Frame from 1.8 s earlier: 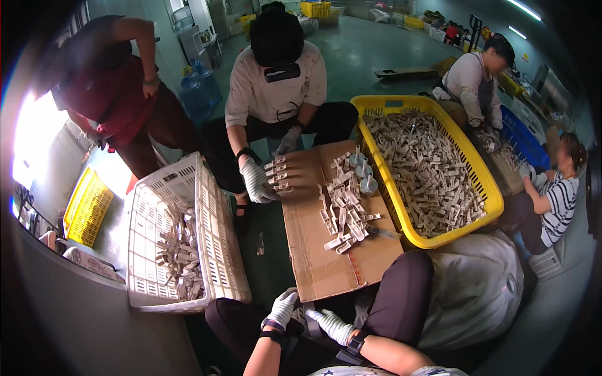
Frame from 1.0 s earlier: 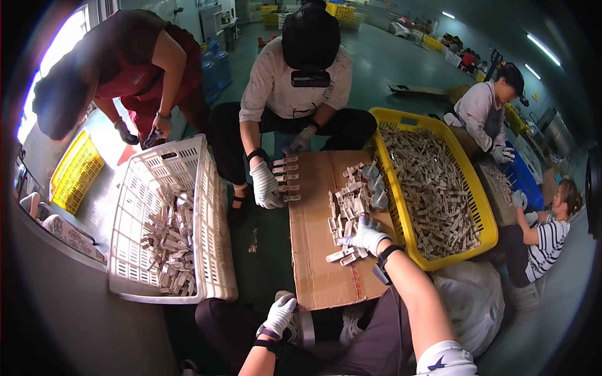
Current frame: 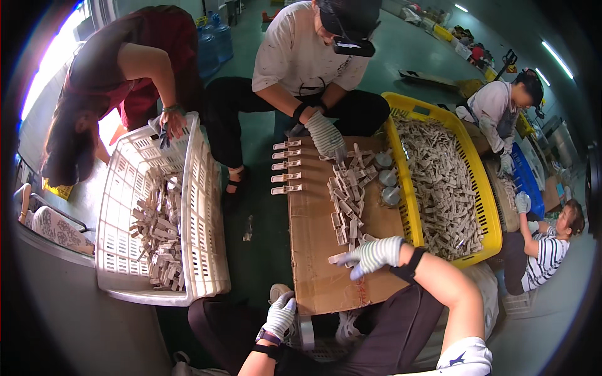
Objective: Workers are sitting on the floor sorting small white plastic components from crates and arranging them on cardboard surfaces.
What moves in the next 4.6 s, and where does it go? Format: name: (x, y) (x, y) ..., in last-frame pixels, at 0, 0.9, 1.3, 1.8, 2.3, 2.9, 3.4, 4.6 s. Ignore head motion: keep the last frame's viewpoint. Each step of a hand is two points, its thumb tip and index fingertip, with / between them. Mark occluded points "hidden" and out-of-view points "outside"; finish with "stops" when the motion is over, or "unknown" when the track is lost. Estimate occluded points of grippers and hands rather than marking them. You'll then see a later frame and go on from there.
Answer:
roll of clear tape: (305, 332) (302, 327) (301, 324) (297, 326) (294, 327) (294, 328) (293, 328) (300, 325)
white plastic clip: (339, 258) (330, 219) stops
right hand: (352, 278)/(333, 260) (346, 266)/(346, 263) (375, 281)/(376, 277) (471, 313)/(473, 307) (392, 344)/(392, 343) (396, 354)/(401, 348) (436, 329)/(438, 326) (300, 337)/(295, 330)

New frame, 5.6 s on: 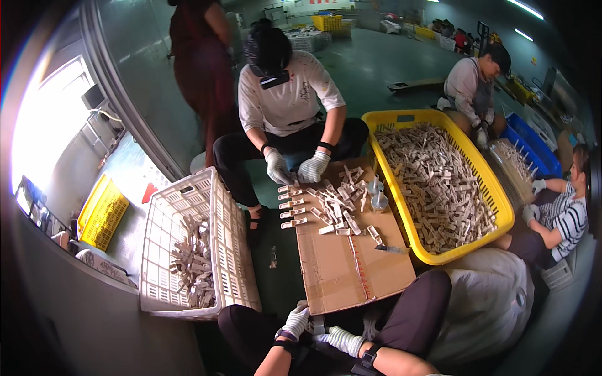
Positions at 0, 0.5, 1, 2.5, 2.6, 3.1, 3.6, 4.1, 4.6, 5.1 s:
roll of clear tape: (317, 328) (323, 330) (319, 333) (326, 335) stops
left hand: (311, 307)/(312, 304) (313, 307)/(316, 303) (311, 321)/(317, 312) (330, 326)/(328, 315) (330, 326)/(329, 317) (327, 328)/(330, 316) (323, 331)/(331, 316) stops
right hand: (314, 338)/(310, 333) (319, 336)/(313, 333) (320, 337)/(314, 342) (342, 310)/(347, 306) (368, 271)/(372, 267) (393, 250)/(390, 244) stops

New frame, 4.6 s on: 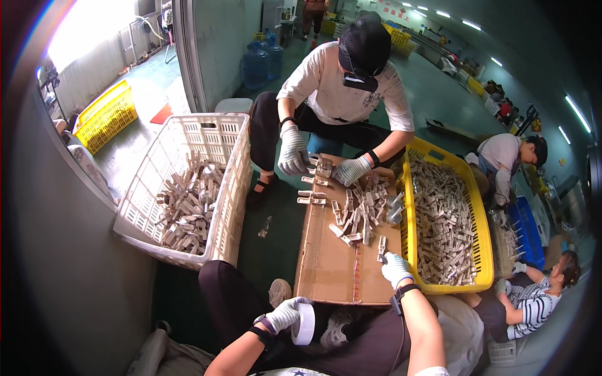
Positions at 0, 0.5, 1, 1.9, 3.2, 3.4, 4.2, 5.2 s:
flat metal knife blade: (387, 260) (387, 262) (386, 262) (386, 261) (385, 261) (385, 260) (385, 262) (342, 272)
right hand: (388, 264)/(386, 260) (388, 264)/(387, 260) (387, 264)/(386, 260) (387, 265)/(386, 260) (387, 264)/(386, 260) (387, 264)/(386, 260) (384, 265)/(385, 260) (336, 275)/(336, 271)

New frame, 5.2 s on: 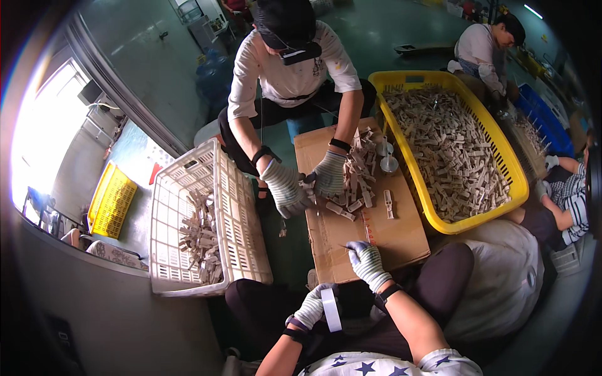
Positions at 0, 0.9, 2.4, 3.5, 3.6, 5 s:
roll of clear tape: (330, 309) (330, 307) (341, 311) (329, 315) (328, 314) (338, 220)
flat metal knife blade: (349, 248) (350, 257) (338, 281) (377, 232) (378, 230) (391, 228)
left hand: (333, 292)/(333, 286) (332, 294)/(330, 283) (335, 307)/(340, 288) (332, 306)/(330, 289) (331, 305)/(330, 287) (332, 196)/(314, 163)
right hand: (351, 250)/(350, 246) (355, 258)/(355, 254) (342, 283)/(343, 277) (377, 241)/(378, 235) (384, 235)/(384, 227) (346, 238)/(334, 230)

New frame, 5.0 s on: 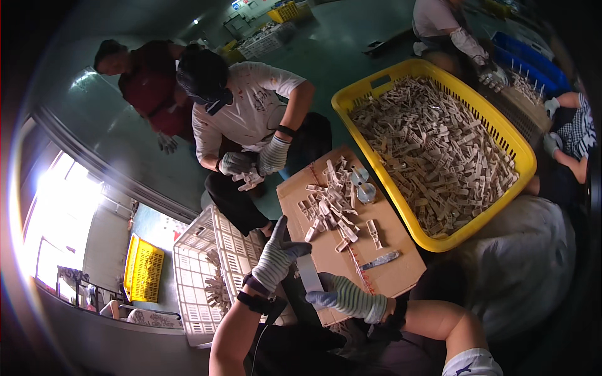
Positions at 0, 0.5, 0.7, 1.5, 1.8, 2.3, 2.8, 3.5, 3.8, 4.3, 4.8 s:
roll of clear tape: (309, 274) (306, 302) (311, 292) (318, 291) (319, 291) (318, 292) (317, 290) (314, 292) (313, 295) stops
left hand: (303, 251)/(284, 221) (278, 207)/(266, 201) (278, 207)/(273, 207) (276, 214)/(272, 220) (277, 212)/(273, 215) (271, 213)/(273, 218) (268, 209)/(255, 214) (264, 212)/(249, 216) stops
right hand: (308, 296)/(302, 287) (306, 337)/(302, 321) (309, 326)/(304, 312) (321, 319)/(310, 308) (320, 314)/(312, 308) (318, 313)/(310, 309) (317, 311)/(309, 307) (316, 314)/(308, 309) (316, 322)/(308, 314) stops

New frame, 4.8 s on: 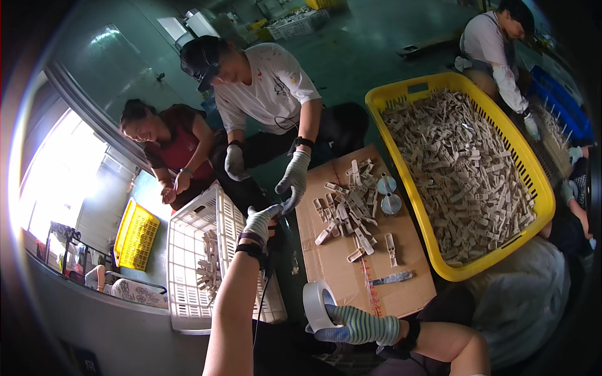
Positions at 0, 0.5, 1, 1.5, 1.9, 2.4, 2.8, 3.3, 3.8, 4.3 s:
roll of clear tape: (319, 305) (319, 310) (329, 363) (342, 363) (344, 354) (340, 357) (340, 353) (333, 350) stops
left hand: (278, 206)/(257, 209) (290, 205)/(266, 203) (297, 284)/(280, 274) (319, 307)/(319, 298) (327, 307)/(328, 300) (326, 311)/(329, 306) (318, 308)/(329, 310) (319, 316)/(331, 315) (331, 314)/(334, 312) (332, 317)/(338, 319)
right hand: (319, 336)/(311, 326) (316, 338)/(309, 325) (323, 370)/(320, 367) (339, 363)/(337, 366) (343, 347)/(339, 348) (337, 348)/(333, 352) (337, 340)/(335, 343) (334, 336)/(334, 339) (329, 333)/(331, 335) (330, 337)/(326, 337)

